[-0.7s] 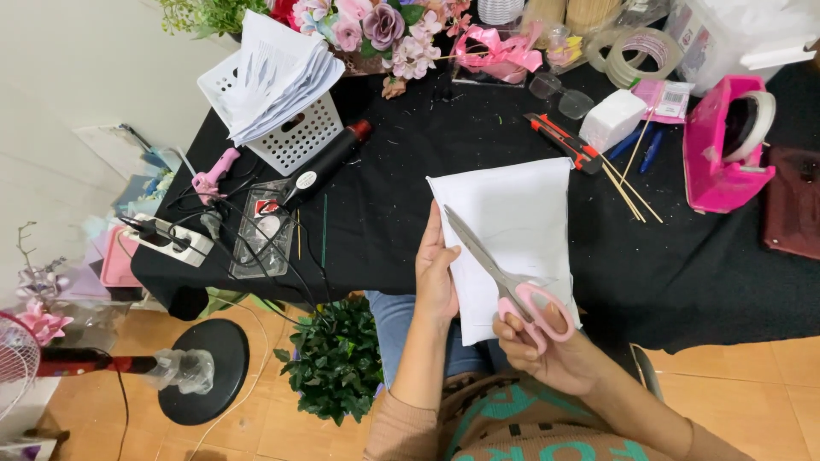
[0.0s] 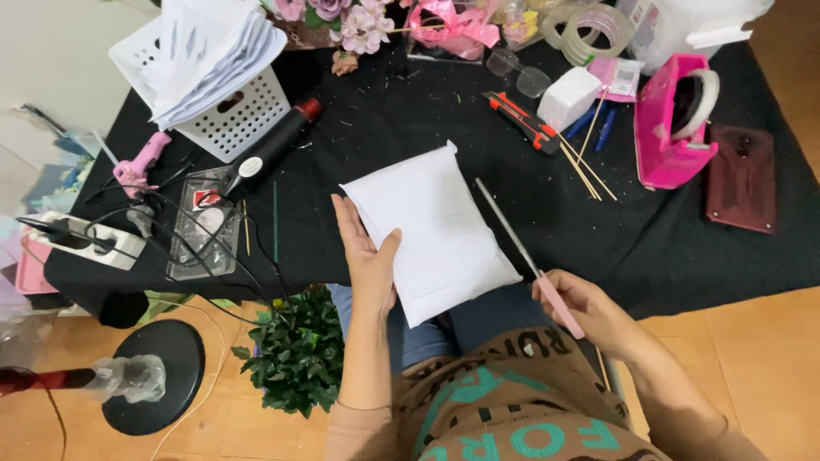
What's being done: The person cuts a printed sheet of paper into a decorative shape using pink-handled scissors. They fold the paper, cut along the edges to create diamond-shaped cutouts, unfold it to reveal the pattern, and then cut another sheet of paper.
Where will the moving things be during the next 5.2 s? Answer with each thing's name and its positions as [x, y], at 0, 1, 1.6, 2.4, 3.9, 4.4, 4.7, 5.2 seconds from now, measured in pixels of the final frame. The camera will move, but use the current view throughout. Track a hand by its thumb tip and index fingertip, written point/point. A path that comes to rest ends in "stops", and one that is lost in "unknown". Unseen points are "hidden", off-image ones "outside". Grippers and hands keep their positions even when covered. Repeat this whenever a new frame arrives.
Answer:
pink-handled scissors: [533, 265] [548, 303] [551, 297] [530, 281] [494, 253] [496, 252] [497, 250] [504, 251]
left hand: [395, 234]/[332, 200] [486, 263]/[484, 239] [477, 258]/[486, 238] [480, 258]/[490, 242] stops
right hand: [543, 309]/[544, 304] [570, 344]/[598, 345] [581, 340]/[608, 347] [563, 329]/[563, 323] [510, 306]/[523, 298] [508, 299]/[524, 292] [511, 298]/[525, 293] [523, 290]/[520, 287]

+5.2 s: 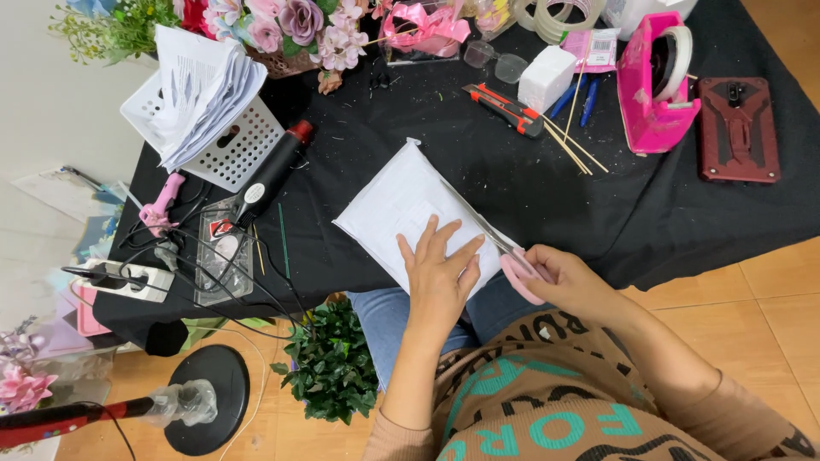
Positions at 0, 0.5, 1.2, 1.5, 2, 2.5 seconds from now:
pink-handled scissors: [497, 242] [497, 241] [484, 235] [475, 226] [478, 229] [462, 217]
right hand: [521, 278]/[518, 276] [517, 274]/[518, 274] [509, 285]/[517, 278] [494, 273]/[507, 264] [498, 278]/[509, 269] [480, 260]/[497, 263]

